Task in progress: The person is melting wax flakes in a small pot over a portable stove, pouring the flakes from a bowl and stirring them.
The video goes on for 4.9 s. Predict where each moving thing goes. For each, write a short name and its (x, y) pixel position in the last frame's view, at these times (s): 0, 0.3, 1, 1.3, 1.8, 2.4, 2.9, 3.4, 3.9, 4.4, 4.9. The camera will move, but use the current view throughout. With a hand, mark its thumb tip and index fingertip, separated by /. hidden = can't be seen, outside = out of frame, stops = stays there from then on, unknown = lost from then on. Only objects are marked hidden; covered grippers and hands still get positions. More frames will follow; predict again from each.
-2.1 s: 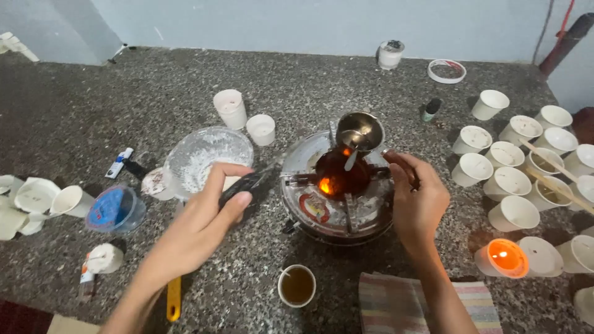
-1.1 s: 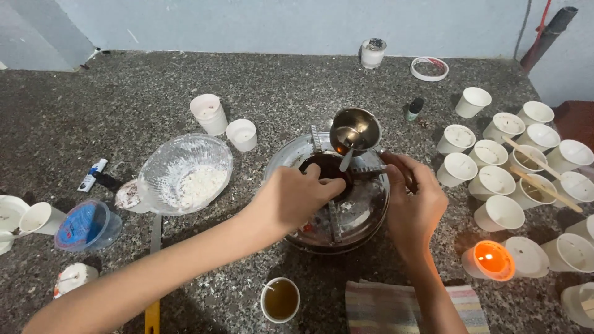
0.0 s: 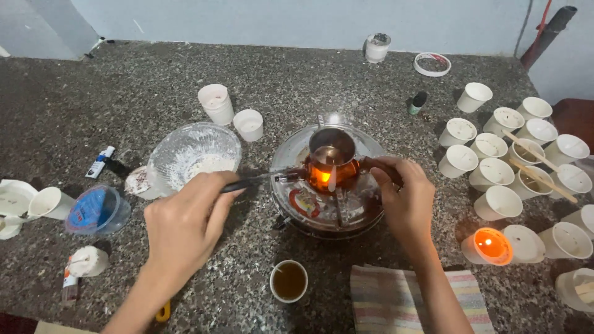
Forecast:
black-handled scissors: (249, 182) (220, 210) (253, 221) (204, 252) stops
small metal pot with wooden handle: (332, 149) (331, 155) (329, 151) (328, 152) (325, 161) (329, 159) (328, 159) (329, 160) (332, 163) (327, 161) (326, 163)
metal fork: (332, 174) (332, 174) (332, 174) (332, 174) (332, 174) (332, 174) (332, 174) (332, 174) (332, 174) (332, 174) (317, 179)
left hand: (241, 192)/(243, 184) (193, 236)/(200, 221) (259, 235)/(256, 230) (285, 234)/(275, 230) (289, 235)/(276, 232) (286, 234)/(275, 234) (291, 239)/(283, 240) (293, 240)/(275, 234) (267, 234)/(255, 230) (247, 230)/(241, 228) (345, 212)/(354, 213)
right hand: (371, 166)/(377, 159) (373, 177)/(371, 168) (371, 173)/(375, 167) (364, 174)/(371, 166) (360, 182)/(366, 176) (365, 179)/(368, 174) (363, 178)/(366, 177) (358, 185)/(371, 175) (358, 185)/(369, 170) (358, 167)/(371, 153) (398, 164)/(395, 157)

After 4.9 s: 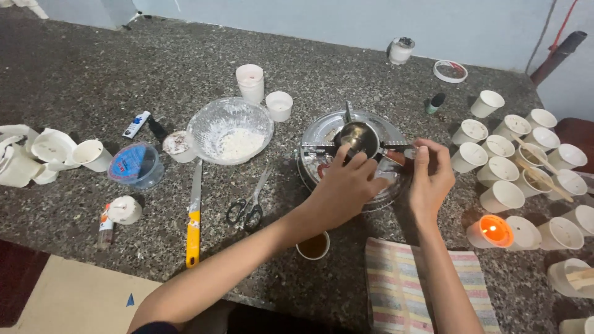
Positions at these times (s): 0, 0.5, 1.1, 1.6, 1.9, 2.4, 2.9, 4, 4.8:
metal fork: (355, 148) (362, 142) (335, 133) (332, 137) (327, 123) (173, 115) (148, 146) (309, 117) (348, 114)
clear plastic bowl of wax flakes: (230, 131) (230, 131) (230, 131) (230, 131) (230, 131) (230, 131) (238, 133) (347, 105) (481, 110)
left hand: (372, 185)/(380, 186) (362, 157)/(365, 155) (324, 129)/(332, 121) (323, 131)/(328, 129) (322, 125)/(322, 126) (182, 121)/(174, 120) (179, 150)/(172, 149) (287, 98)/(288, 94) (312, 95)/(315, 94)
right hand: (425, 145)/(422, 140) (413, 156)/(420, 148) (407, 144)/(423, 126) (413, 144)/(432, 127) (388, 167)/(402, 153) (266, 124)/(274, 126) (274, 134)/(281, 128) (397, 104)/(408, 94) (533, 119)/(531, 131)

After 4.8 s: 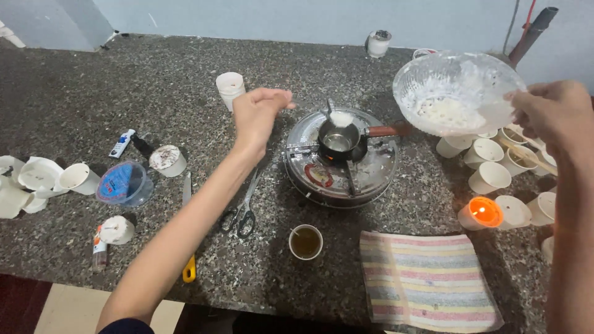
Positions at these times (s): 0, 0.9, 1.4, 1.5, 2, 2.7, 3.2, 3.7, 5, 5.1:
metal fork: (317, 111) (338, 70) (326, 80) (327, 92) (330, 94) (318, 122) (325, 86) (330, 98) (317, 129) (319, 131)
clear plastic bowl of wax flakes: (458, 94) (387, 87) (383, 79) (380, 79) (374, 83) (431, 78) (406, 79) (387, 72) (425, 72) (421, 70)
left hand: (289, 96)/(292, 95) (314, 65)/(314, 63) (304, 70)/(306, 69) (303, 78)/(305, 78) (305, 89)/(306, 86) (296, 111)/(297, 109) (296, 77)/(294, 75) (312, 89)/(312, 90) (298, 120)/(297, 117) (305, 125)/(304, 123)
right hand: (510, 97)/(508, 109) (440, 80)/(434, 97) (440, 72)/(448, 97) (438, 77)/(445, 97) (428, 81)/(434, 76) (484, 82)/(470, 107) (458, 83)/(450, 85) (438, 88)/(437, 101) (486, 75)/(478, 94) (479, 61)/(475, 90)

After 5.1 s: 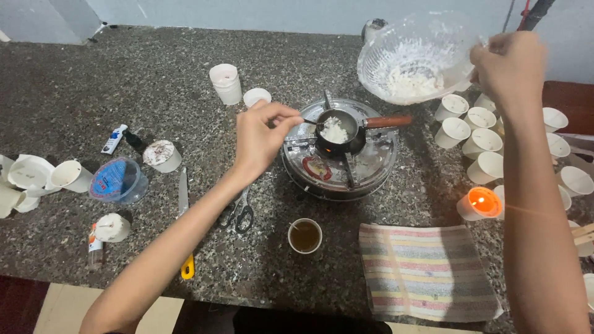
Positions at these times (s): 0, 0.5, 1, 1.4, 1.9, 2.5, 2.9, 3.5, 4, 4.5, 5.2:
metal fork: (316, 123) (339, 65) (355, 90) (352, 108) (310, 94) (325, 92) (312, 108) (316, 107) (342, 87) (324, 93) (309, 95)
clear plastic bowl of wax flakes: (420, 58) (385, 60) (361, 64) (361, 67) (370, 62) (374, 65) (404, 56) (394, 57) (365, 62) (367, 60) (384, 64)
left hand: (302, 118)/(300, 115) (306, 65)/(305, 61) (338, 97)/(344, 96) (335, 108)/(341, 118) (288, 86)/(289, 84) (301, 93)/(300, 88) (283, 106)/(283, 102) (289, 103)/(289, 101) (320, 85)/(324, 82) (300, 89)/(301, 87) (285, 94)/(283, 89)
right hand: (479, 49)/(476, 79) (434, 19)/(454, 41) (387, 15)/(394, 14) (387, 18)/(398, 23) (412, 18)/(429, 34) (422, 27)/(434, 48) (463, 31)/(478, 43) (444, 28)/(461, 49) (415, 22)/(427, 43) (422, 24)/(435, 49) (438, 37)/(451, 60)

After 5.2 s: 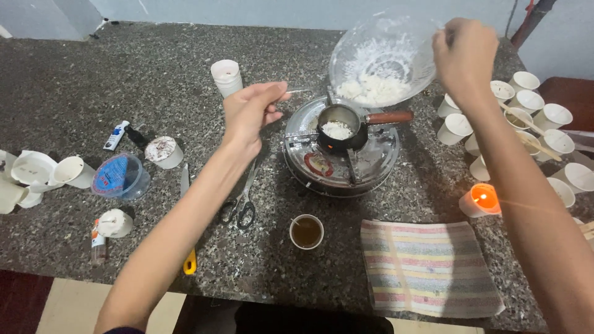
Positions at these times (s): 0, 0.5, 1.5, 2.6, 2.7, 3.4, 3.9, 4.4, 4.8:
metal fork: (311, 90) (317, 117) (335, 93) (320, 118) (318, 108) (347, 65) (352, 93) (334, 90) (326, 111)
clear plastic bowl of wax flakes: (386, 58) (398, 55) (365, 60) (401, 57) (398, 53) (364, 59) (351, 62) stops
left hand: (286, 88)/(285, 84) (297, 117)/(296, 113) (311, 96)/(312, 91) (301, 120)/(303, 118) (299, 111)/(302, 112) (318, 73)/(319, 66) (336, 102)/(341, 106) (313, 99)/(321, 100) (307, 112)/(313, 114)
right hand: (441, 31)/(455, 54) (458, 34)/(471, 53) (421, 39)/(424, 63) (464, 36)/(466, 62) (461, 34)/(460, 51) (419, 29)/(415, 46) (400, 21)/(400, 27) (401, 21)/(404, 27) (406, 22)/(406, 25)

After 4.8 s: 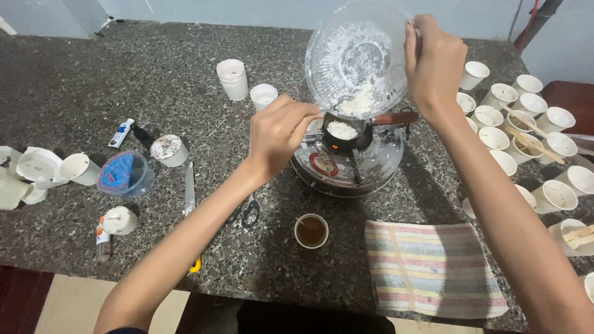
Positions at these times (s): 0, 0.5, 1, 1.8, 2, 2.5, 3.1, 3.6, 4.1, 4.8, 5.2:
metal fork: (331, 110) (323, 108) (321, 101) (338, 119) (336, 129) (329, 103) (330, 118) (340, 121) (349, 125) (341, 128) (346, 110)
clear plastic bowl of wax flakes: (358, 59) (367, 58) (359, 60) (357, 63) (357, 63) (353, 65) (355, 65) (351, 65) (352, 65) (351, 64) (345, 65)
left hand: (313, 111)/(318, 113) (305, 115)/(307, 117) (303, 106)/(307, 107) (319, 137)/(322, 134) (318, 146)/(322, 142) (302, 111)/(314, 113) (305, 125)/(315, 129) (322, 137)/(328, 138) (344, 141)/(341, 143) (331, 154)/(328, 150) (330, 122)/(335, 124)
right hand: (411, 24)/(411, 27) (421, 27)/(420, 31) (417, 31)/(415, 31) (414, 37)/(412, 36) (414, 36)/(411, 37) (409, 39)/(409, 38) (411, 39)/(408, 38) (406, 36)/(404, 38) (406, 35)/(404, 35) (405, 33)/(404, 33) (399, 35)/(398, 30)

